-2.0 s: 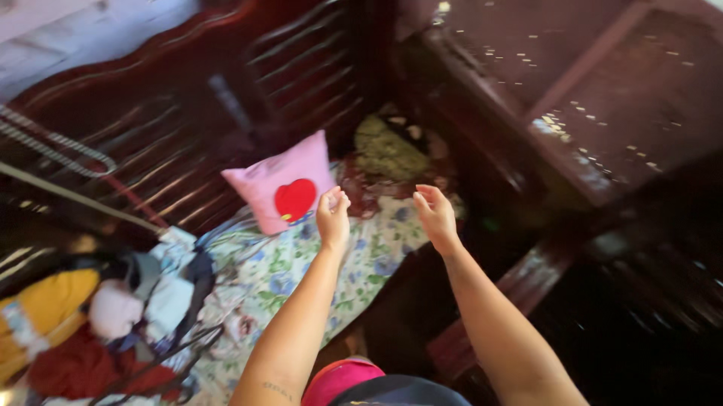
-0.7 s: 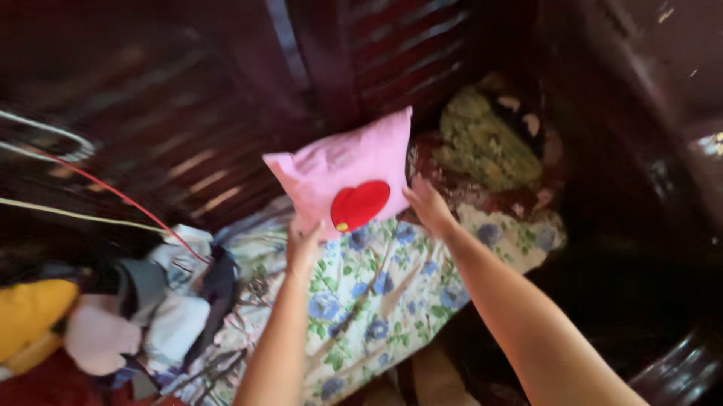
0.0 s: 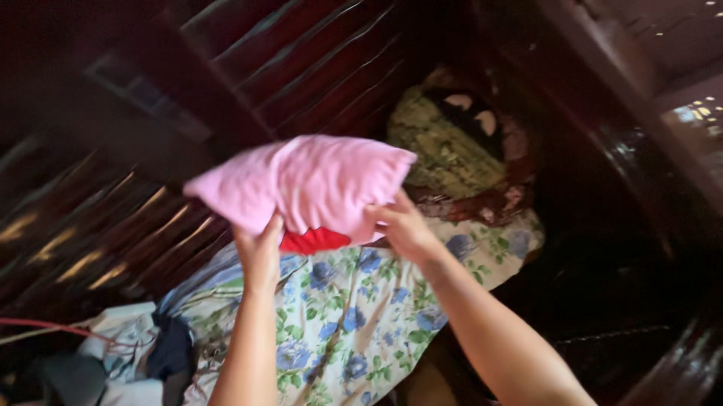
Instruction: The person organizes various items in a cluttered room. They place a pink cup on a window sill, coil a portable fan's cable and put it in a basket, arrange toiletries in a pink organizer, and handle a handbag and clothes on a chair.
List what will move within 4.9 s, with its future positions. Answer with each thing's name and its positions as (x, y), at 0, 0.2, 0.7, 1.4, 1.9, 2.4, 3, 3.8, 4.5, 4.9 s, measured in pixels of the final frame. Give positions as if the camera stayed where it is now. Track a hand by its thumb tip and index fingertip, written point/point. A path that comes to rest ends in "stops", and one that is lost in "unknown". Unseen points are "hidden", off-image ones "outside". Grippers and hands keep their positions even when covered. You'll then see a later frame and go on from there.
pink pillow with red heart: (307, 192) (402, 136) (467, 84) (478, 63) (478, 63) (478, 63) hidden hidden hidden hidden
left hand: (282, 213)/(254, 193) (361, 141)/(344, 116) (453, 93)/(426, 52) (275, 208)/(235, 184) outside outside outside outside outside outside
right hand: (372, 205)/(375, 181) (466, 176)/(468, 151) (533, 123)/(527, 119) (409, 232)/(412, 200) outside/(179, 385) outside outside outside outside outside

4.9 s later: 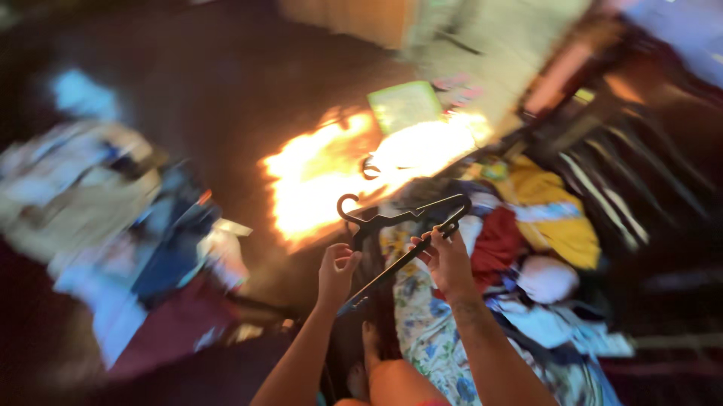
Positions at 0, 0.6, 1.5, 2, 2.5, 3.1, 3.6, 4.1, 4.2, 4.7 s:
black plastic hanger: (395, 237) (202, 382) outside (294, 376) stops
white ribbed garment with butterfly print: (451, 242) (451, 242) (451, 242) (451, 242) (451, 242) (455, 250) (442, 247) (422, 258) (417, 262) (448, 246)
left hand: (356, 254)/(345, 246) outside outside (275, 324)/(267, 324) (429, 266)/(424, 259) (455, 253)/(451, 238) (434, 250)/(422, 245) (424, 237)/(426, 218) (428, 232)/(422, 215) (452, 248)/(444, 228)
right hand: (434, 232)/(435, 229) (238, 272)/(231, 270) (246, 353)/(239, 347) (313, 287)/(308, 276) (473, 246)/(474, 237) (471, 244)/(475, 235) (465, 214)/(466, 206) (460, 221)/(456, 205) (447, 238)/(438, 209) (480, 216)/(479, 210)

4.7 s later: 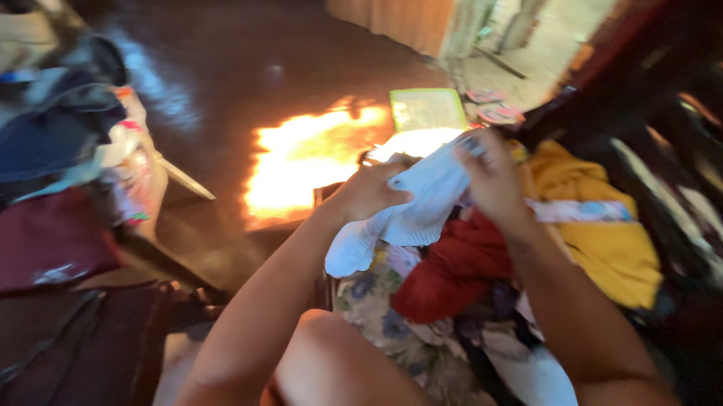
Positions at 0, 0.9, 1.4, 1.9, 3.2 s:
white ribbed garment with butterfly print: (412, 209) (453, 229) (468, 212) (451, 181) (372, 252)
left hand: (413, 201)/(409, 175) (462, 158)/(457, 133) (438, 192)/(438, 151) (422, 166)/(413, 133) (336, 256)/(332, 243)
right hand: (463, 153)/(463, 143) (466, 212)/(477, 159) (500, 173)/(511, 149) (506, 164)/(511, 136) (394, 236)/(397, 220)

